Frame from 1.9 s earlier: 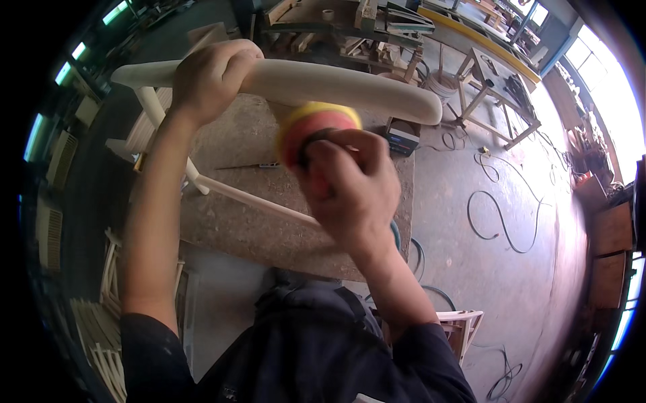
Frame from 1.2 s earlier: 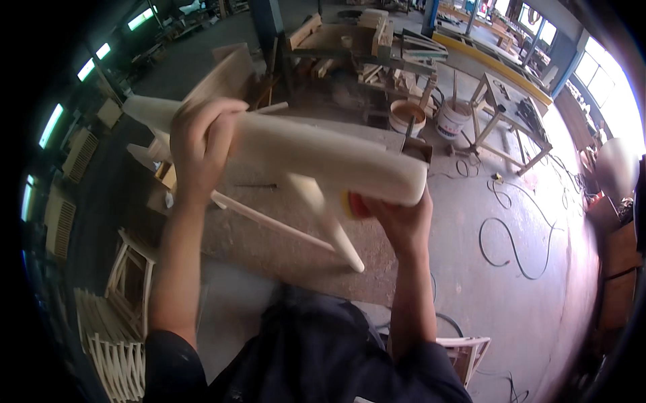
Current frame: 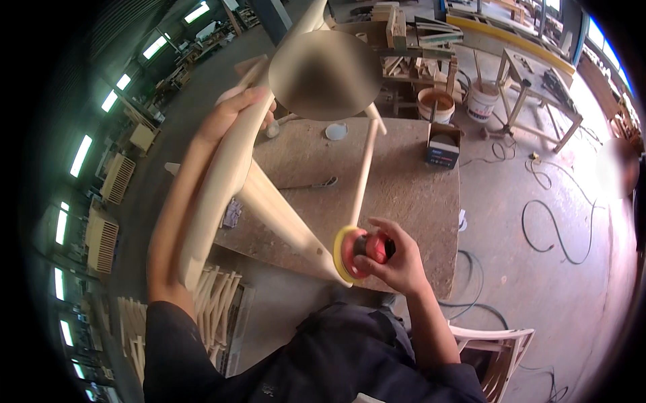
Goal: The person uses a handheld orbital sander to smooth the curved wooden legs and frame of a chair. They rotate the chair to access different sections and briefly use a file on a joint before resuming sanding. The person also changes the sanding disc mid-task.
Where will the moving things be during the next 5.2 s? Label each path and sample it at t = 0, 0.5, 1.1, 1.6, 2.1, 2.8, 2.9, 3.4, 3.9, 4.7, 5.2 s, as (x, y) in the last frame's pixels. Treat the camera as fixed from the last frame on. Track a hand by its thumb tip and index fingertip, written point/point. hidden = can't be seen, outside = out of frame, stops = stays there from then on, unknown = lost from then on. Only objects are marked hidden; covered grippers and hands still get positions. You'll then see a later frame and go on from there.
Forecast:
red and yellow orbital sander: (361, 252) (277, 206) (290, 179) (268, 159) (252, 149) (246, 228) (283, 221) (402, 167) (376, 122) (394, 152) (425, 177)
pale wooden chair side frame: (257, 181) (241, 165) (241, 150) (244, 133) (254, 149) (260, 130) (271, 112) (318, 103) (325, 98) (332, 104) (370, 108)
left hand: (262, 87)/(272, 94) (276, 105)/(262, 99) (281, 106)/(274, 70) (287, 102)/(274, 83) (292, 102)/(282, 80) (248, 97)/(250, 76) (236, 100)/(241, 76) (236, 134)/(245, 103) (333, 65)/(320, 81) (331, 69)/(316, 89) (358, 60)/(355, 75)
right hand: (360, 262)/(374, 222) (277, 225)/(280, 198) (285, 188)/(297, 163) (266, 169)/(273, 151) (242, 128)/(233, 129) (246, 245)/(246, 201) (281, 240)/(288, 196) (389, 188)/(419, 166) (369, 158)/(368, 135) (388, 169)/(408, 148) (402, 193)/(434, 169)

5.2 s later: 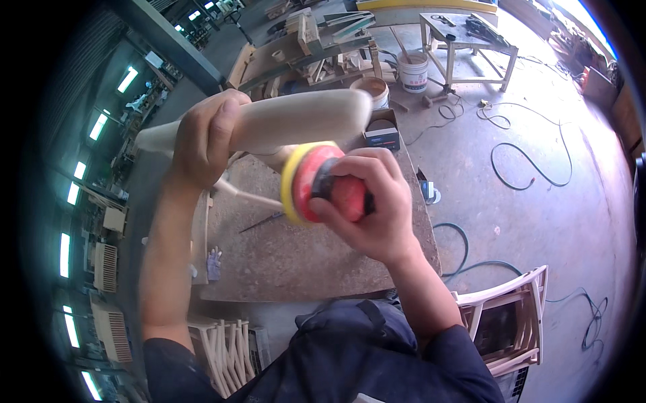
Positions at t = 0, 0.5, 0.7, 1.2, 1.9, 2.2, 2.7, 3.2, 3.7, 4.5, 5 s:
red and yellow orbital sander: (323, 184) (328, 184) (304, 206) (208, 255) (211, 287) (200, 304) (258, 286) (400, 234) stops
pale wooden chair side frame: (262, 136) (238, 199) (209, 225) (174, 251) (180, 300) (178, 310) (210, 305) (256, 303) (331, 185) (432, 277) (519, 328)
left hand: (228, 99)/(242, 110) (182, 144)/(207, 153) (149, 171)/(179, 181) (158, 195)/(164, 211) (161, 250)/(157, 224) (164, 271)/(151, 225) (166, 269)/(159, 242) (164, 306)/(152, 276) (197, 307)/(182, 281) outside (525, 394)/(534, 378)
right hand: (321, 203)/(340, 169) (324, 195)/(338, 163) (305, 223)/(315, 187) (224, 268)/(213, 245) (233, 297)/(217, 271) (216, 315)/(205, 295) (274, 294)/(262, 264) (400, 235)/(405, 221) (325, 261)/(338, 256) (465, 361)/(460, 357) outside/(511, 387)

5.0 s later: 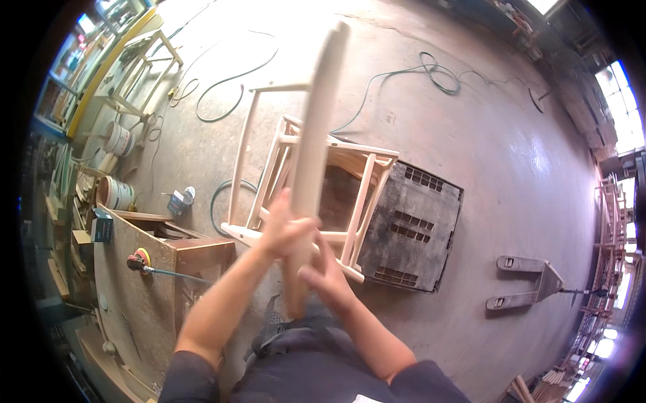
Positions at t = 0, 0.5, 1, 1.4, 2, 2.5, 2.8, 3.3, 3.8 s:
pale wooden chair side frame: (308, 176) (327, 194) (323, 198) (320, 199) (316, 199) (312, 179) stops
left hand: (312, 224)/(305, 200) (351, 253)/(348, 242) (240, 341)/(234, 337) (255, 352)/(254, 349) (261, 360)/(260, 358) (296, 391)/(295, 386) (320, 393)/(326, 391) (330, 396)/(332, 393) outside
right hand: (303, 271)/(312, 232) (355, 270)/(366, 253) (359, 277)/(366, 268) (359, 270)/(366, 269) (353, 290)/(359, 287) (337, 305)/(344, 303) (310, 307)/(314, 306) (249, 355)/(251, 351) (254, 391)/(252, 384)

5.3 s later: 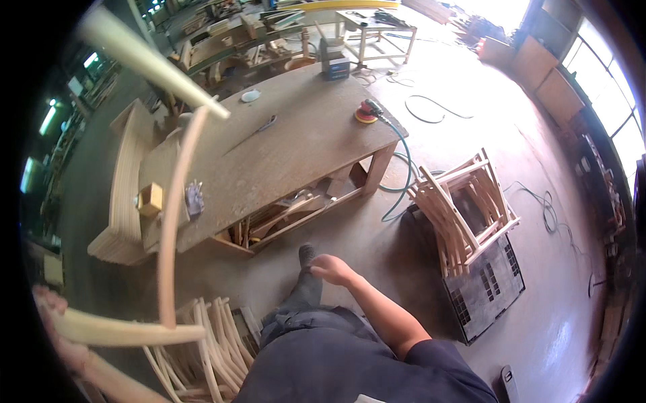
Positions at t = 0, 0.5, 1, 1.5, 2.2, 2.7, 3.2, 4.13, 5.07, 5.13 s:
red and yellow orbital sander: (367, 112) (367, 112) (367, 112) (362, 117) (317, 24) (311, 20) (317, 26) (313, 24) (320, 23) (321, 25)
pale wooden chair side frame: (151, 232) (211, 84) (234, 90) (253, 75) (238, 68) (234, 68) (236, 70) (258, 54) (227, 76) (227, 76)
left hand: (51, 279)/(45, 260) (193, 80)/(196, 72) (187, 98)/(180, 104) (277, 24)/(273, 6) (267, 19)/(268, 12) (266, 19)/(267, 14) (266, 20)/(267, 14) (272, 19)/(272, 10) (266, 22)/(269, 14) (265, 22)/(269, 13)
right hand: (313, 269)/(313, 263) (385, 248)/(387, 248) (373, 128)/(379, 115) (359, 118)/(363, 108) (318, 32)/(320, 19) (312, 27)/(315, 18) (317, 32)/(321, 20) (312, 32)/(318, 20) (323, 23)/(324, 15) (323, 26)/(324, 17)

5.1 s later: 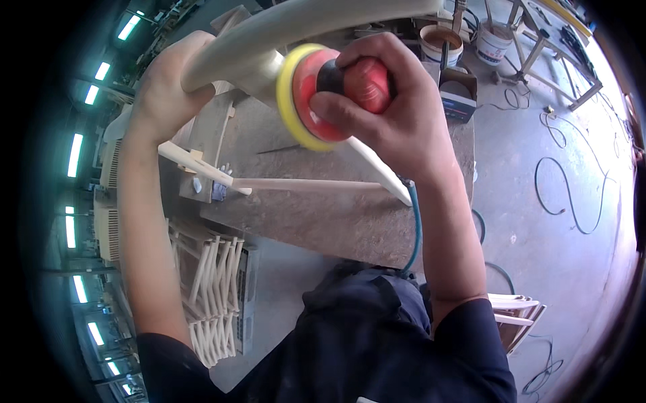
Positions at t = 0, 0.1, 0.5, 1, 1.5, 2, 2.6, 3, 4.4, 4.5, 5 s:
red and yellow orbital sander: (331, 93) (337, 96) (306, 96) (301, 91) (335, 73) (272, 111) (348, 109) (270, 217) (307, 272) (294, 271) (214, 222)
pale wooden chair side frame: (247, 86) (250, 85) (242, 65) (232, 63) (255, 81) (245, 76) (226, 125) (241, 91) (190, 189) (177, 192) (163, 212)
left hand: (209, 80)/(220, 51) (208, 78)/(221, 45) (204, 74)/(225, 34) (212, 73)/(227, 39) (218, 72)/(226, 47) (228, 62)/(235, 36) (224, 69)/(225, 49) (236, 81)/(221, 45) (159, 111)/(154, 124) (161, 108)/(150, 119) (142, 137)/(142, 117)
right hand: (329, 105)/(354, 63) (332, 111)/(355, 69) (311, 127)/(312, 101) (306, 116)/(317, 72) (318, 78)/(349, 34) (284, 136)/(271, 125) (326, 127)/(370, 79) (284, 231)/(275, 156) (312, 278)/(294, 222) (301, 277)/(275, 223) (222, 235)/(212, 193)

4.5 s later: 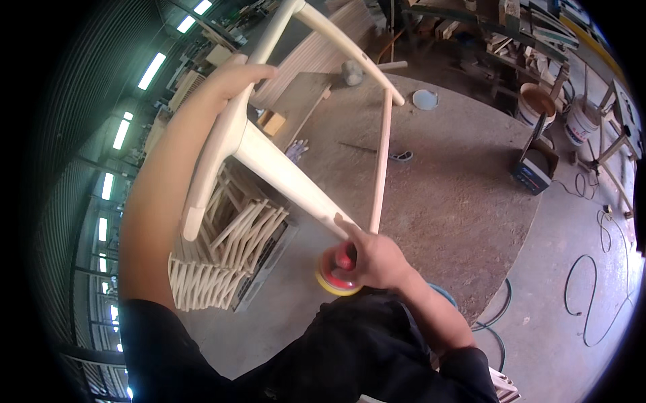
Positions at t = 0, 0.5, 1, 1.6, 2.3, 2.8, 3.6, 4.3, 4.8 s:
red and yellow orbital sander: (340, 266) (300, 197) (240, 192) (237, 193) (426, 204) (471, 215) (486, 130) (483, 82) (542, 160)
pale wooden chair side frame: (262, 151) (245, 165) (213, 143) (212, 134) (328, 36) (373, 88) (424, 50) (466, 40) (450, 90)
left hand: (276, 70)/(259, 74) (252, 90)/(255, 70) (236, 116)/(241, 65) (227, 124)/(231, 78) (181, 137)/(195, 72) (276, 99)/(294, 65) (391, 41)/(438, 14) outside/(481, 10) (442, 6)/(446, 19)
right hand: (344, 274)/(343, 217) (301, 212)/(309, 171) (252, 210)/(247, 181) (251, 208)/(245, 181) (402, 224)/(463, 169) (453, 229)/(509, 197) (458, 165)/(463, 142) (443, 115)/(444, 97) (527, 171)/(560, 140)

